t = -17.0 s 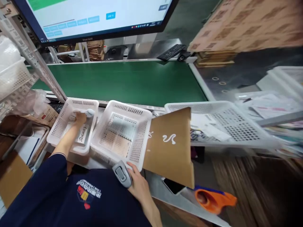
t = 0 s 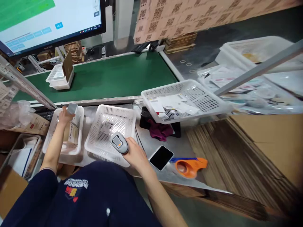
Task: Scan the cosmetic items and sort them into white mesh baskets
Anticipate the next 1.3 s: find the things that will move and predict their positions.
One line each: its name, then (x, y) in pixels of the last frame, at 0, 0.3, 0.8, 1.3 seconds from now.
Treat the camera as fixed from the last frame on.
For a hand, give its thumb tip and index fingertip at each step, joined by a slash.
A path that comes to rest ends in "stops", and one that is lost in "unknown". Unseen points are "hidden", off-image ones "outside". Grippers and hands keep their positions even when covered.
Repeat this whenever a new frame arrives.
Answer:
gray handheld barcode scanner: (119, 143) (128, 133) (128, 139) (131, 139)
flat gray-blue cosmetic package: hidden (88, 108) (114, 125) (110, 125)
beige cosmetic box: (68, 132) (68, 132) (68, 132) (63, 125)
right hand: (123, 149)/(120, 143) (123, 139)/(123, 134) (130, 147)/(126, 142) (129, 145)/(130, 143)

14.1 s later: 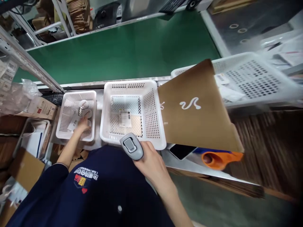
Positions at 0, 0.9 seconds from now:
gray handheld barcode scanner: (132, 146) (126, 141)
round white cosmetic compact: (87, 124) (127, 124)
left hand: (91, 124)/(90, 117) (91, 114)/(88, 109)

